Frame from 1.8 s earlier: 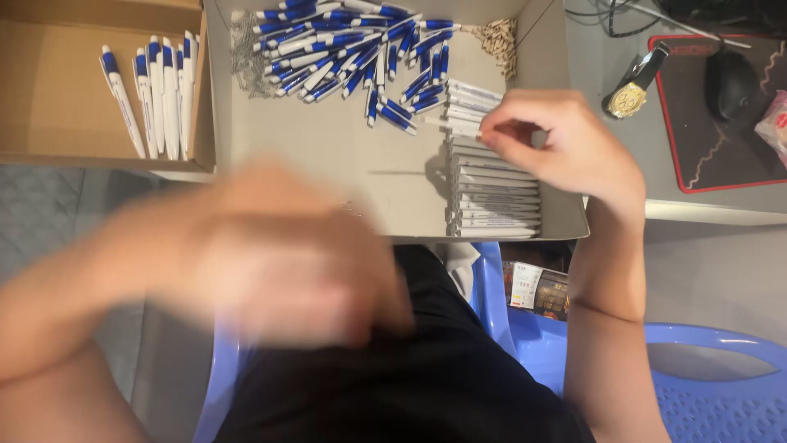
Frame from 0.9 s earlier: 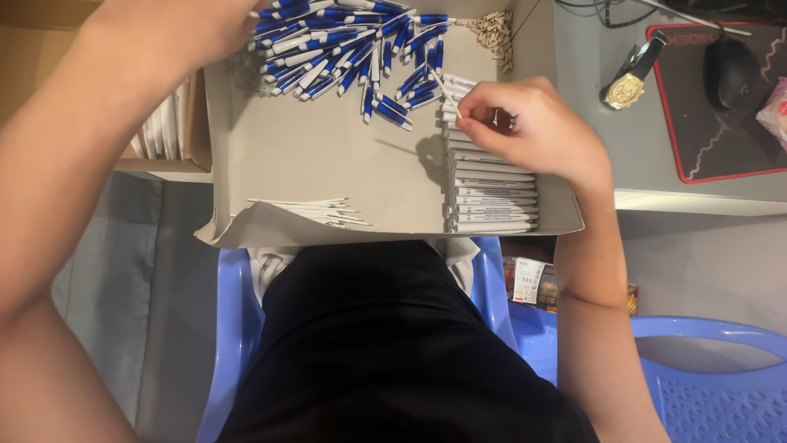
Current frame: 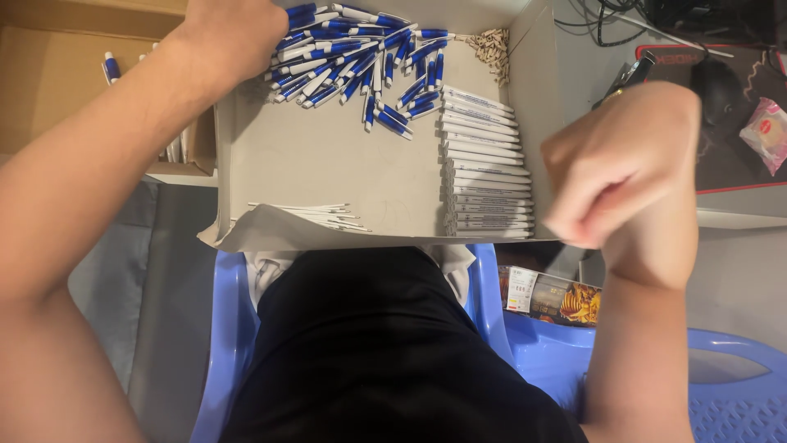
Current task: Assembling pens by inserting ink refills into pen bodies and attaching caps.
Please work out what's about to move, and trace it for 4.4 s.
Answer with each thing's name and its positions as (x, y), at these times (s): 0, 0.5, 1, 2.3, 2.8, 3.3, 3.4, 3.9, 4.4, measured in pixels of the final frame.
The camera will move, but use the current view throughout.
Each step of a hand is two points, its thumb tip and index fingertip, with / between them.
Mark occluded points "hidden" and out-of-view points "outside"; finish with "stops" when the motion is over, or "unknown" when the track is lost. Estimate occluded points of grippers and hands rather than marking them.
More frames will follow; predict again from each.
thin white ink refill: (509, 100) (603, 64) (517, 88) (429, 93) (437, 102) (436, 105) (432, 114) (369, 196) (379, 221)
small metal spring: hidden hidden hidden (409, 71) (426, 85) (426, 86) (423, 94) (393, 171) (403, 217)
left hand: (239, 36)/(249, 48) (265, 43)/(262, 44) unknown
right hand: (563, 238)/(594, 222) (599, 99)/(591, 125) (529, 95)/(534, 116) (458, 116)/(447, 123) (454, 119)/(444, 129) (448, 126)/(443, 146) (441, 135)/(435, 152) (495, 76)/(477, 86) (479, 83)/(483, 89)

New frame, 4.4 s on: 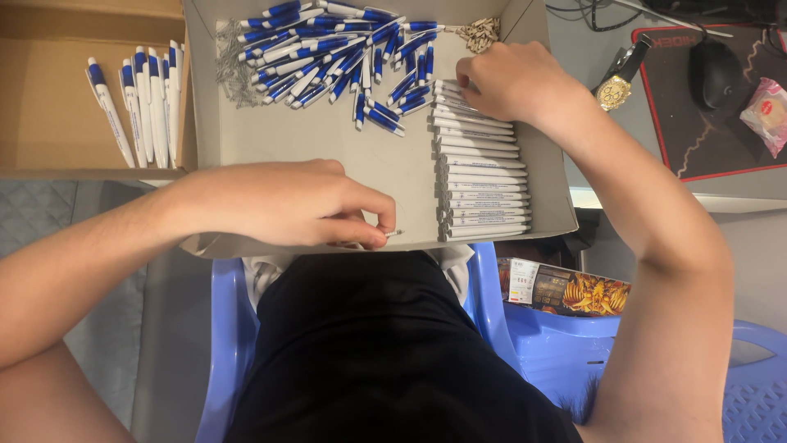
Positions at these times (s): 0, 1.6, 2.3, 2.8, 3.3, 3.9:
thin white ink refill: (369, 237) hidden hidden (62, 419) (320, 99) (324, 91)
small metal spring: (393, 233) hidden hidden hidden (340, 89) (348, 89)
white pen barrel: (457, 86) (435, 79) (442, 33) (436, 75) (438, 80) (427, 88)
right hand: (469, 85)/(474, 90) (459, 92)/(458, 84) (465, 40)/(468, 51) (452, 76)/(458, 82) (455, 84)/(463, 90) (449, 98)/(452, 89)

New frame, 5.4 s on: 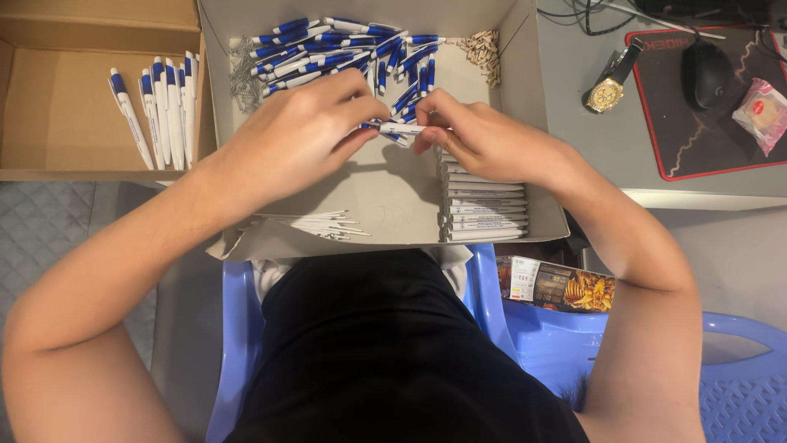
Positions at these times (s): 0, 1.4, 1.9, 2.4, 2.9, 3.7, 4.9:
white pen barrel: (409, 129) (415, 138) (402, 148) (390, 157) (388, 158) (395, 158) (398, 153)
small beige plastic click piece: hidden hidden hidden hidden hidden (470, 31) (400, 143)
left hand: (370, 130)/(377, 116) (402, 134)/(400, 131) (393, 138)/(394, 133) (385, 146)/(384, 141) (387, 148)/(386, 145) (397, 154)/(395, 146) (396, 160)/(397, 146)
right hand: (427, 131)/(429, 129) (421, 154)/(428, 152) (450, 85)/(440, 96) (500, 34)/(514, 44) (514, 34)/(511, 47) (469, 47)/(469, 47) (412, 146)/(405, 141)

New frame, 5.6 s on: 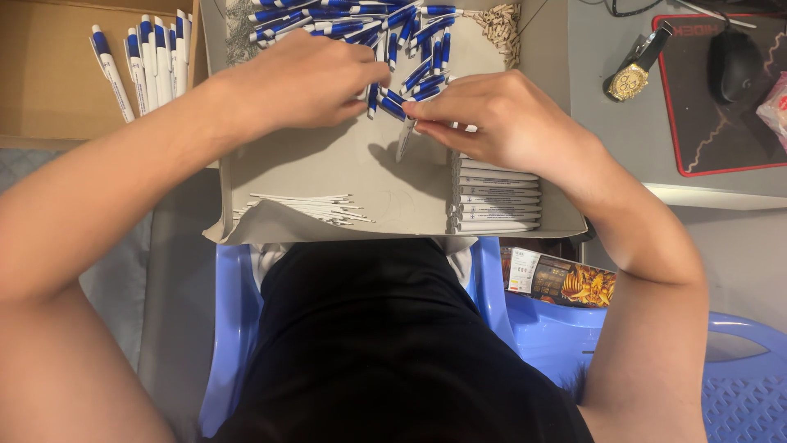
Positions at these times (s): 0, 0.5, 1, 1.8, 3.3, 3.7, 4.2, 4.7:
white pen barrel: (405, 139) (411, 144) (420, 141) (448, 93) (446, 120) (438, 123) (437, 125) (428, 139)
small beige plastic click piece: (411, 119) (422, 133) (424, 131) (412, 87) hidden hidden hidden hidden
blue and white pen cap: (393, 110) (392, 111) (386, 130) (365, 88) (413, 108) (412, 114) (396, 120) (356, 137)
left hand: (359, 99)/(377, 82) (375, 115)/(377, 105) (380, 131)/(376, 113) (367, 97)/(375, 76) (398, 122)/(407, 103) (407, 129)/(417, 111) (395, 133)/(415, 115) (362, 151)/(370, 141)
right hand: (421, 130)/(406, 111) (423, 148)/(415, 137) (427, 147)/(416, 150) (461, 95)/(434, 95) (459, 124)/(437, 115) (448, 127)/(430, 122) (460, 115)/(432, 111) (475, 148)/(467, 130)

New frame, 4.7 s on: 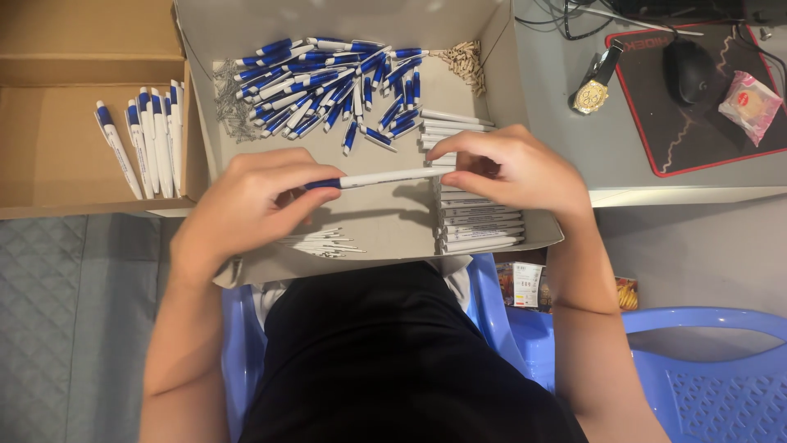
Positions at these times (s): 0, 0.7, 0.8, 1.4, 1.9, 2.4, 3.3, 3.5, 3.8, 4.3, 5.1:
white pen barrel: (398, 175) (403, 174) (402, 173) (399, 173) (401, 163) (404, 156) (413, 191) (409, 202) (403, 227) (397, 202) (399, 194)
blue and white pen cap: (322, 185) (333, 181) (333, 179) (333, 178) (332, 166) (333, 159) (354, 218) (347, 225) (339, 247) (331, 208) (330, 204)
left hand: (336, 193)/(344, 183) (348, 186)/(358, 174) (347, 184)/(357, 172) (345, 187)/(356, 168) (346, 176)/(356, 164) (343, 167)/(353, 156) (365, 223)/(371, 208) (358, 232)/(366, 215) (353, 257)/(355, 235) (343, 218)/(354, 202) (342, 213)/(354, 198)
right hand: (444, 178)/(435, 163) (440, 170)/(438, 179) (441, 169)/(438, 178) (440, 165)/(458, 185) (445, 156)/(456, 170) (440, 158)/(441, 165) (445, 178)/(446, 184) (445, 193)/(453, 198) (442, 218)/(478, 219) (438, 193)/(464, 211) (439, 189)/(432, 193)

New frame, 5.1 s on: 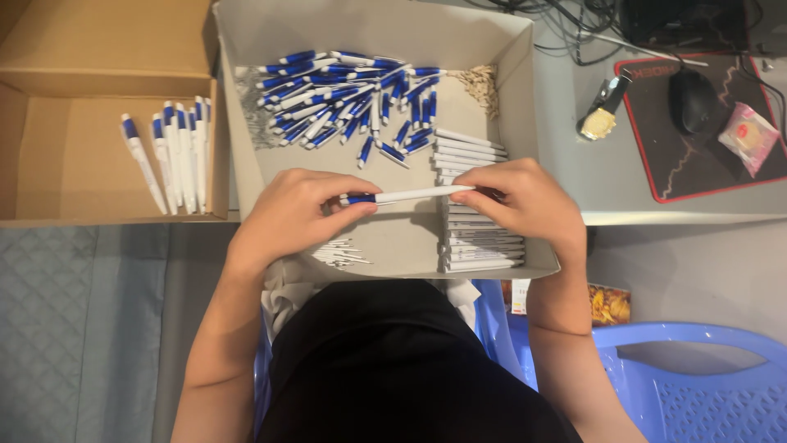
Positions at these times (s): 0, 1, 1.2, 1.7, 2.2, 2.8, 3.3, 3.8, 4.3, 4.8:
white pen barrel: (423, 193) (426, 198) (425, 198) (428, 191) (433, 195) (426, 199) (435, 187) (434, 206) stops
blue and white pen cap: (359, 199) (366, 205) (367, 202) (360, 194) (367, 197) (367, 200) (365, 194) (366, 208) (367, 214) (368, 204)
left hand: (371, 208)/(381, 195) (377, 220)/(386, 198) (375, 216)/(386, 194) (367, 200)/(383, 196) (371, 207)/(382, 192) (371, 213)/(380, 194) (369, 207)/(379, 196) (370, 218)/(379, 204) (368, 226)/(376, 208) (367, 212)/(379, 200)
right hand: (460, 190)/(453, 194) (459, 190)/(482, 215) (461, 188)/(488, 217) (463, 194)/(461, 197) (459, 196)/(483, 213) (463, 195)/(483, 223) (478, 191)/(475, 183) (476, 203)/(477, 209) (474, 207)/(503, 224) (474, 203)/(467, 198)

